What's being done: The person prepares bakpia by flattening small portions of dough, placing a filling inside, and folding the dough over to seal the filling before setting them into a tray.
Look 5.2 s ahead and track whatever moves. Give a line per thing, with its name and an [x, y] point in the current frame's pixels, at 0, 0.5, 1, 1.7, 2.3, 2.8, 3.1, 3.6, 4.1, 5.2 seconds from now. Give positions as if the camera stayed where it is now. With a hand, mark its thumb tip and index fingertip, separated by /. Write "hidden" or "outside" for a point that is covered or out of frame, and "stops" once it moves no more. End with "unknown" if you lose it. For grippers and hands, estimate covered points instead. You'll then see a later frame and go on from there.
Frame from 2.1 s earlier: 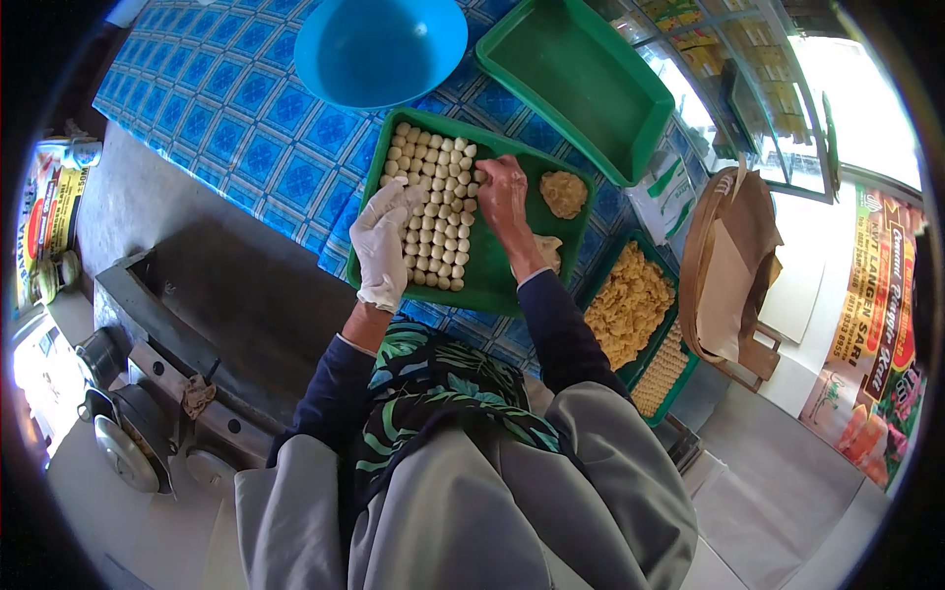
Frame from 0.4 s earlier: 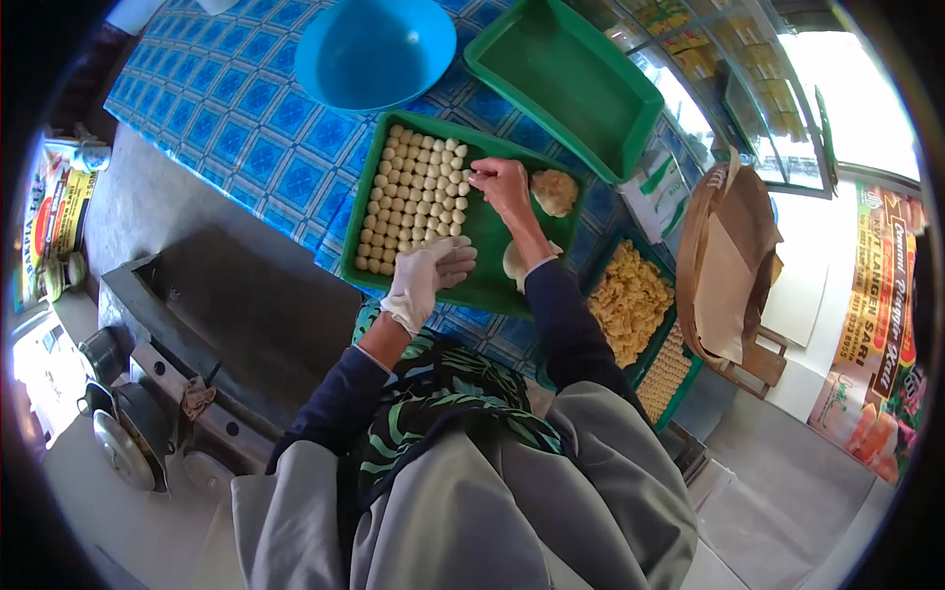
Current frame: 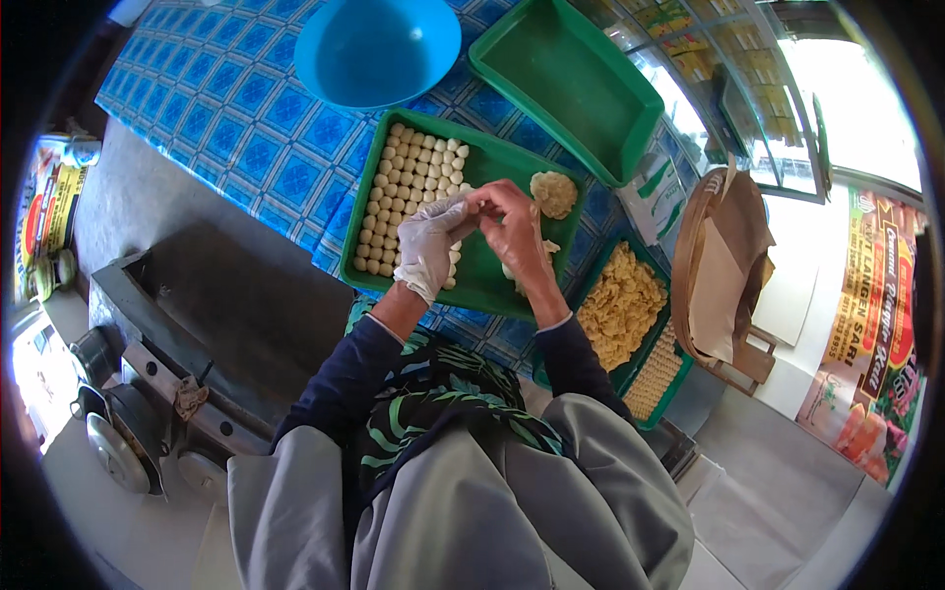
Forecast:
small bakpia dough ball: [472, 206] [487, 221] [491, 218] [482, 176] [473, 175] stops
small bakpia dough ball: hidden hidden hidden hidden hidden hidden [606, 271] [510, 223] [508, 214] [524, 229]
left hand: [461, 204]/[470, 197] [479, 220]/[480, 203] [480, 213]/[485, 209] [393, 188]/[400, 173] [468, 242]/[479, 239] [531, 255]/[538, 258] [533, 248]/[545, 256] [497, 221]/[503, 208] [493, 213]/[500, 204] [505, 224]/[511, 218]
right hand: [485, 211]/[477, 194] [490, 219]/[487, 211] [495, 224]/[493, 212] [488, 178]/[482, 167] [554, 226]/[543, 213] [550, 272]/[553, 266] [600, 275]/[593, 261] [556, 218]/[553, 208] [545, 202]/[546, 194] [519, 232]/[523, 227]

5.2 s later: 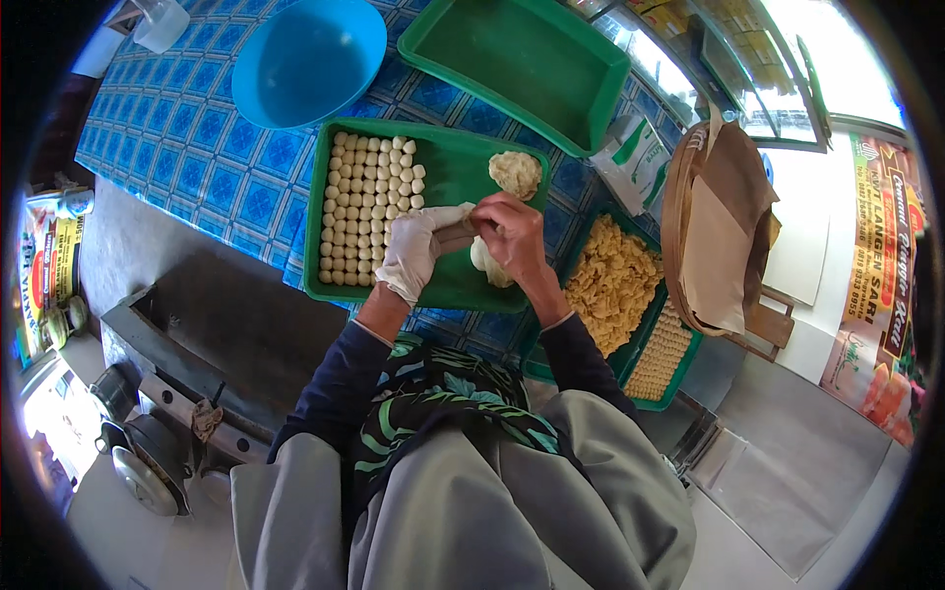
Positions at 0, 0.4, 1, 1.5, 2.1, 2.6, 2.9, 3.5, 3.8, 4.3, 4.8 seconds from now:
small bakpia dough ball: [472, 218] [466, 213] [458, 218] [446, 203] [426, 158] stops
small bakpia dough ball: hidden hidden hidden hidden hidden hidden hidden [496, 219] [461, 202] [451, 196] [473, 201]
left hand: [458, 216]/[466, 208] [463, 222]/[451, 191] [448, 213]/[457, 205] [438, 234]/[418, 185] [377, 224]/[369, 192] [485, 254]/[499, 252] [508, 243]/[517, 244] [485, 221]/[497, 215] [450, 205]/[457, 196] [442, 197]/[448, 184] [467, 205]/[472, 193]
right hand: [476, 221]/[478, 215] [472, 214]/[475, 205] [467, 221]/[461, 205] [455, 199]/[450, 189] [443, 157]/[434, 143] [520, 238]/[511, 225] [518, 255]/[523, 252] [505, 242]/[500, 223] [511, 184]/[509, 171] [487, 177]/[486, 173] [477, 201]/[480, 198]

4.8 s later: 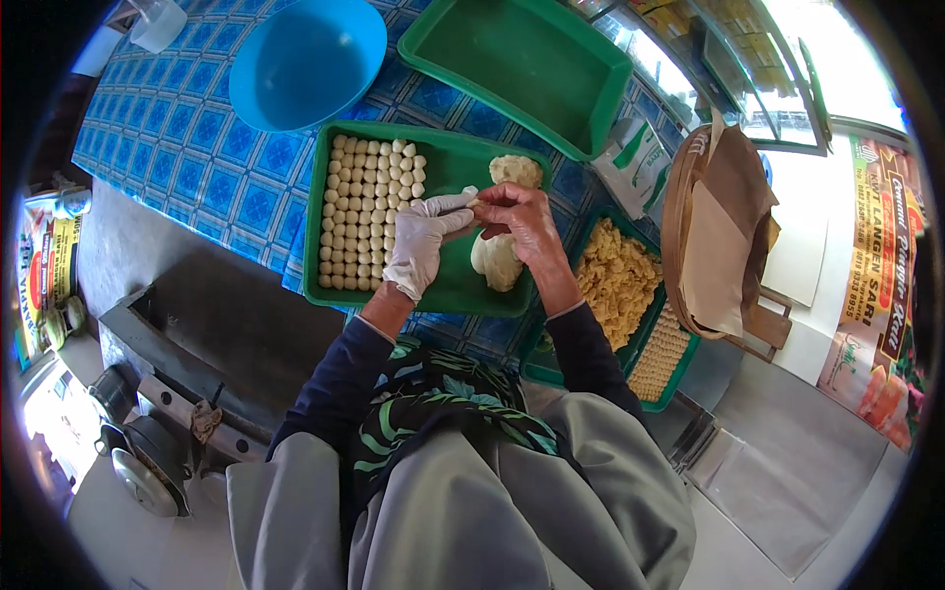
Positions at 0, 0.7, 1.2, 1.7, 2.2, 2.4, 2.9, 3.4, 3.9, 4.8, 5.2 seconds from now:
small bakpia dough ball: [474, 205] [469, 207] [469, 207] [461, 214] [439, 210] [433, 211] [450, 208] [457, 207] [444, 173] [427, 174] hidden
left hand: [468, 210]/[473, 198] [462, 217]/[455, 189] [463, 206]/[470, 199] [454, 217]/[461, 199] [429, 216]/[437, 198] [426, 217]/[432, 201] [453, 220]/[452, 192] [442, 217]/[449, 197] [392, 238]/[376, 199] [278, 295]/[267, 278] [287, 280]/[281, 262]
right hand: [478, 205]/[481, 202] [478, 208]/[479, 204] [502, 209]/[501, 203] [509, 241]/[511, 237] [483, 210]/[480, 199] [464, 206]/[461, 198] [461, 214]/[459, 209] [463, 217]/[462, 213] [451, 170]/[445, 160] [428, 174]/[433, 152] [426, 228]/[424, 202]

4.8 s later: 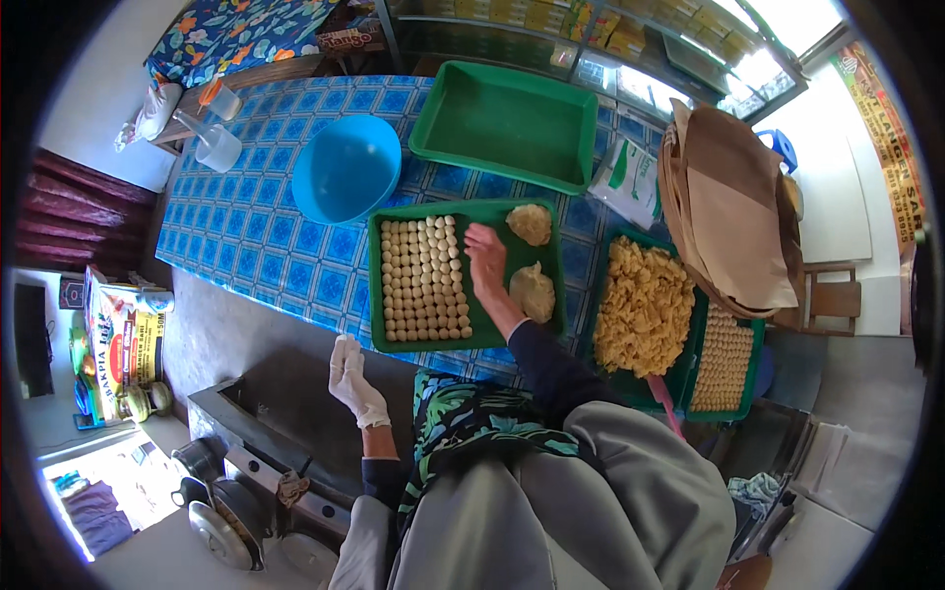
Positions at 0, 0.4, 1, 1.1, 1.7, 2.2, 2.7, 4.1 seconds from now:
large smooth dough lump: [532, 292] [532, 292] [529, 280] [539, 293] [544, 308] [460, 252] [361, 191] [358, 200]
small rough dough lump: [529, 224] [529, 224] [529, 224] [529, 224] [529, 224] [529, 224] [529, 224] [555, 229]
left hand: [355, 347]/[346, 335] [362, 334]/[357, 323] [345, 314]/[351, 306] [354, 309]/[359, 301] [392, 296]/[382, 285] stops
right hand: [468, 241]/[468, 223] [478, 288]/[472, 266] [510, 295]/[513, 274] [521, 289]/[522, 274] [539, 320]/[540, 301] [479, 241]/[476, 233] [344, 206]/[353, 194] [545, 255]/[534, 239]

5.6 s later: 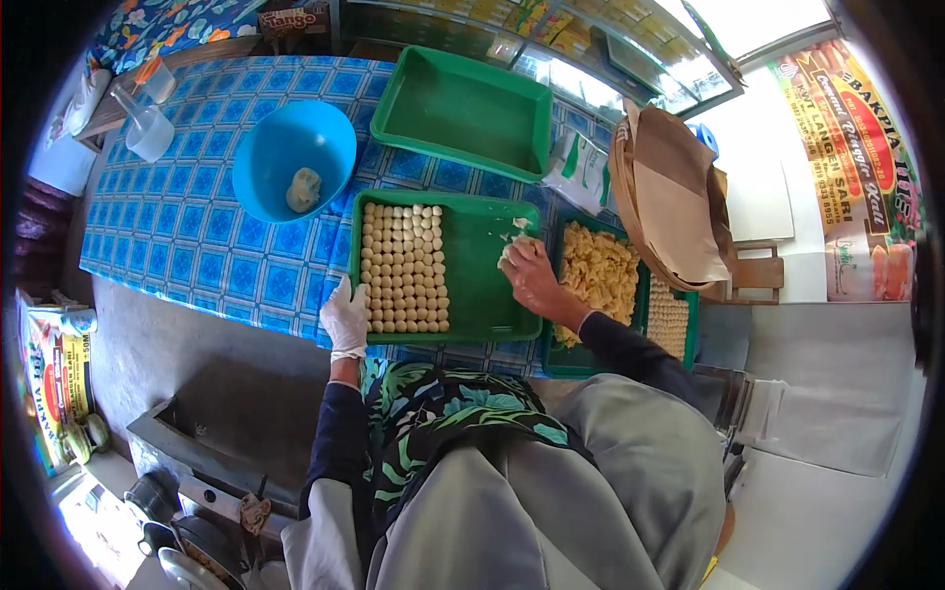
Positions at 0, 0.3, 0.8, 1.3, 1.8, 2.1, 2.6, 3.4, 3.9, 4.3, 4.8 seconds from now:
small rough dough lump: [514, 252] [511, 259] [503, 256] [311, 169] [272, 172] stops
left hand: [362, 286]/[347, 276] [362, 286]/[349, 277] [365, 287]/[348, 275] [373, 286]/[361, 282] [378, 292]/[373, 293] [302, 234]/[303, 238] [280, 214]/[286, 212] [351, 289]/[343, 276] stops
right hand: [512, 270]/[513, 262] [512, 265]/[518, 238] [513, 249]/[514, 249] [319, 173]/[321, 170] [296, 162]/[294, 164] [315, 172]/[319, 167] [303, 219]/[314, 205] [512, 261]/[515, 249] [508, 239]/[513, 233] [520, 240]/[526, 236] [513, 219]/[506, 223]

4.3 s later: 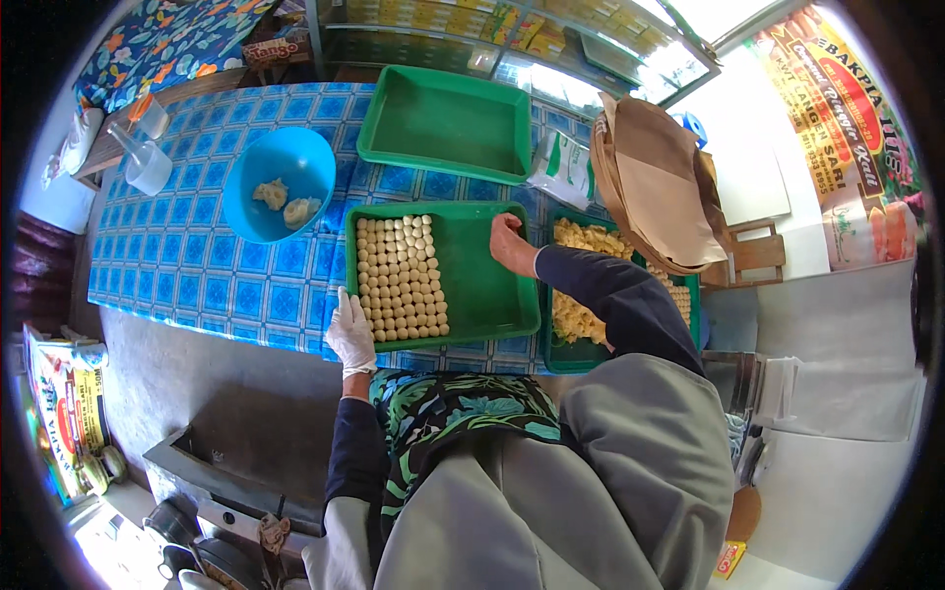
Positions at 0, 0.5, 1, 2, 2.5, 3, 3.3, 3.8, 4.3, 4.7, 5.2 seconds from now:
pink plastic spatula: [629, 365] [629, 365] [629, 365] [629, 365] [629, 365] [629, 365] [629, 365] [629, 365] [629, 365] [607, 355] [618, 345]
left hand: [353, 299]/[343, 288] [359, 301]/[346, 285] [357, 303]/[344, 287] [346, 300]/[340, 286] [357, 292]/[354, 301] [324, 302]/[323, 283] [308, 325]/[310, 300] [365, 324]/[368, 300] [487, 353]/[483, 329] [560, 351]/[552, 341] [558, 345]/[552, 341]
right hand: [515, 243]/[520, 238] [506, 223]/[499, 228] [443, 203]/[439, 209] [461, 236]/[461, 220] [492, 261]/[493, 263] [305, 219]/[286, 197] [102, 450]/[79, 407] [257, 563]/[214, 518] [643, 388]/[644, 388] [602, 353]/[607, 348] [627, 348]/[626, 342]

